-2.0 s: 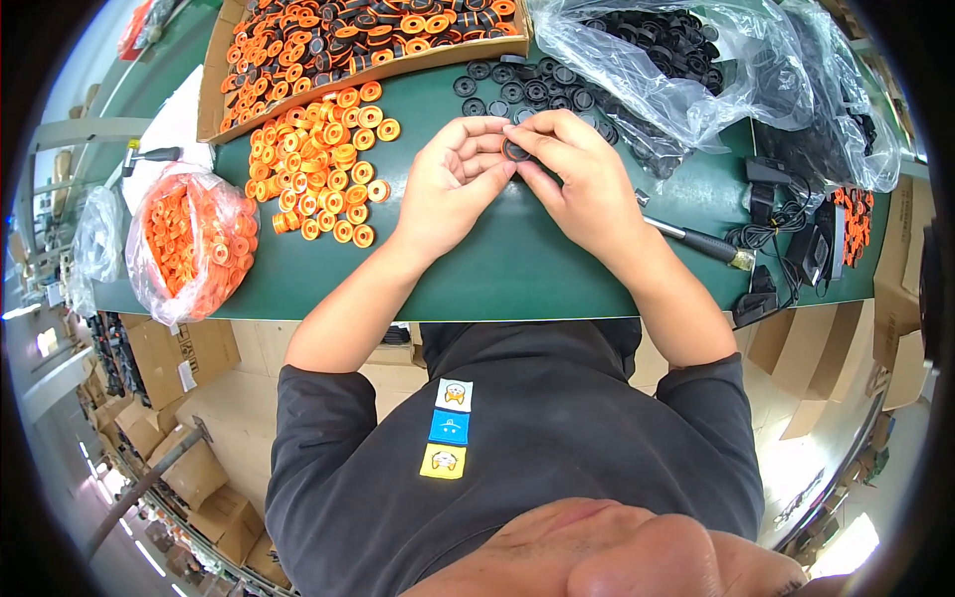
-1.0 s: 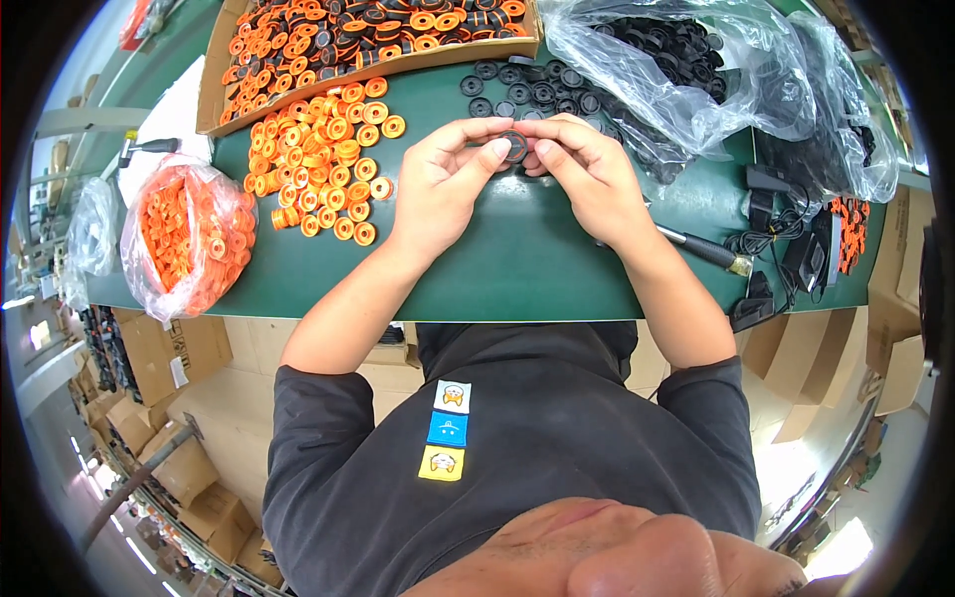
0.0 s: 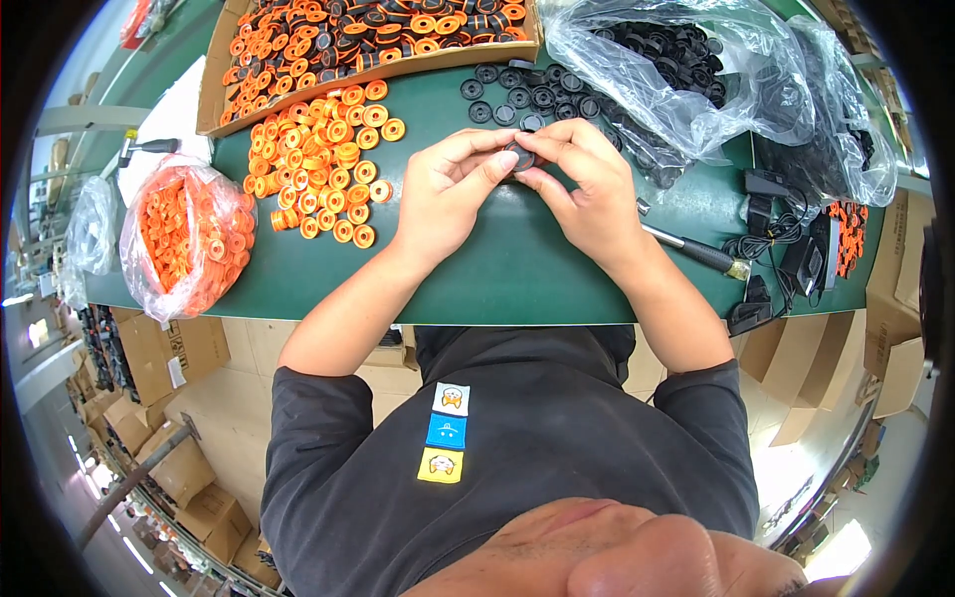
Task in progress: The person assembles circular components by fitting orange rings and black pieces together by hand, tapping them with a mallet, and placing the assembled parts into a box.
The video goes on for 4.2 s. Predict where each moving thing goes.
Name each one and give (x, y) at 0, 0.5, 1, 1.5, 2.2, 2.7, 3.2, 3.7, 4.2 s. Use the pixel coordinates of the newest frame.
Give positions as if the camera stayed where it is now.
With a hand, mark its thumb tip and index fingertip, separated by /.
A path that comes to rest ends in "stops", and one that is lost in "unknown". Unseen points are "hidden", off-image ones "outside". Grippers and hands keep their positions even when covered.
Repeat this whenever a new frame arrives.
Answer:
right hand: (523, 176)/(519, 137) (524, 178)/(518, 143) (523, 172)/(516, 133) (522, 172)/(514, 146) (532, 151)/(512, 148) (534, 154)/(514, 143) (534, 158)/(513, 142) stops

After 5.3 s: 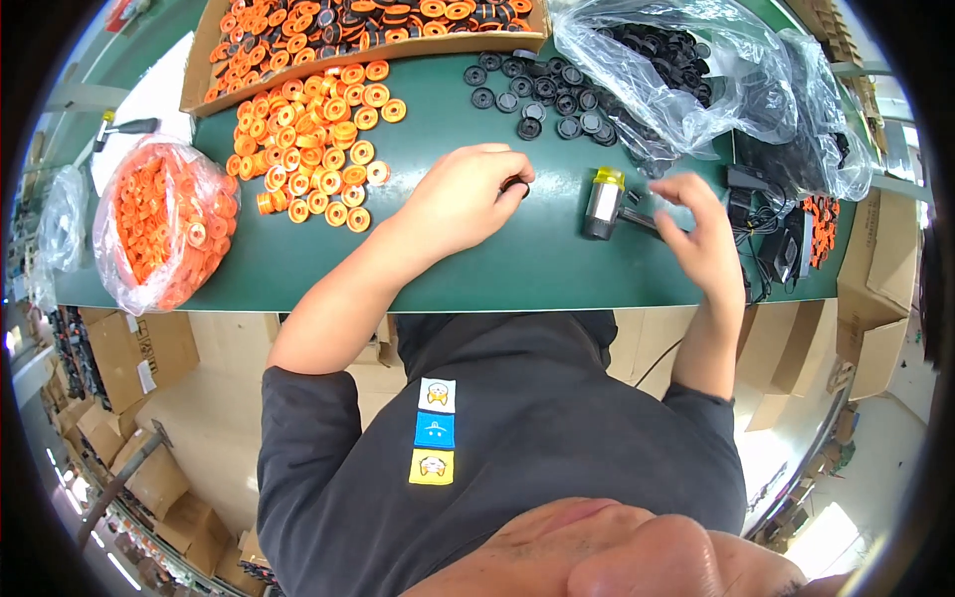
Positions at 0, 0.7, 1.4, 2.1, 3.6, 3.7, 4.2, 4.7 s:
black and orange wheel: (515, 187) (516, 190) (516, 190) (516, 190) (522, 148) (526, 151) (523, 162) (445, 1)
black and yellow mallet: (649, 224) (613, 224) (600, 218) (613, 235) (652, 212) (666, 220) stops
left hand: (518, 194)/(524, 184) (503, 117)/(510, 117) (488, 100)/(496, 94) (477, 94)/(487, 86) (517, 167)/(539, 130) (518, 171)/(536, 121) (515, 170)/(534, 122) (464, 13)/outside
right hand: (659, 219)/(655, 182) (634, 262)/(640, 251) (613, 256)/(621, 247) (611, 271)/(621, 264) (596, 202)/(606, 166) (554, 186)/(564, 145) (525, 184)/(522, 110) (547, 150)/(544, 123)

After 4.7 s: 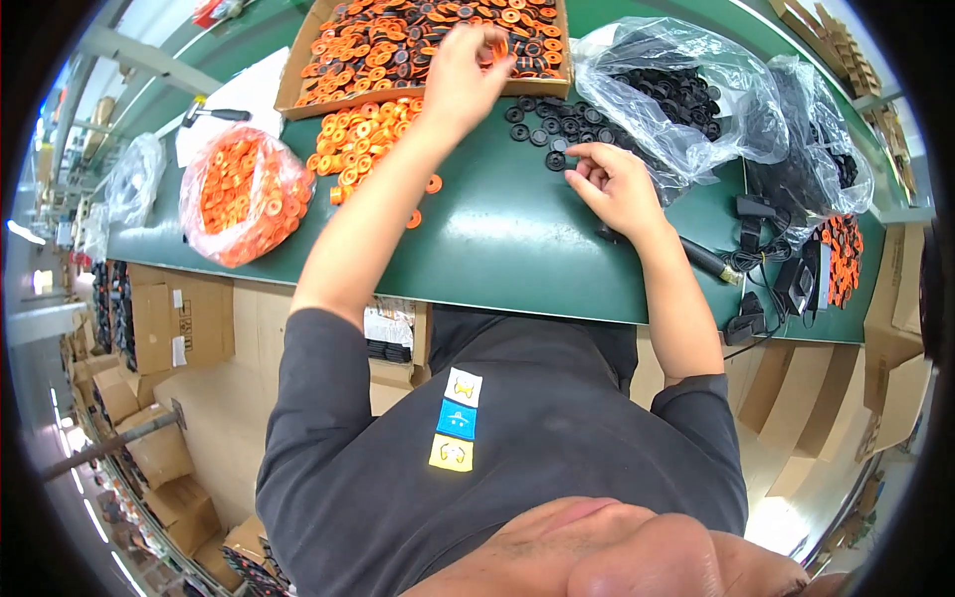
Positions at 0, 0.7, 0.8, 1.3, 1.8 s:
orange ring: hidden hidden hidden (535, 119) (555, 145)
black round cap: (555, 161) (567, 150) stops
left hand: (509, 64)/(498, 40) (489, 136)/(492, 128) (507, 123)/(508, 115) (530, 121)/(538, 108) (555, 156)/(563, 134)
right hand: (572, 179)/(570, 156) (553, 174)/(554, 156) (552, 176)/(555, 161) (569, 157)/(566, 130) (570, 162)/(572, 131)

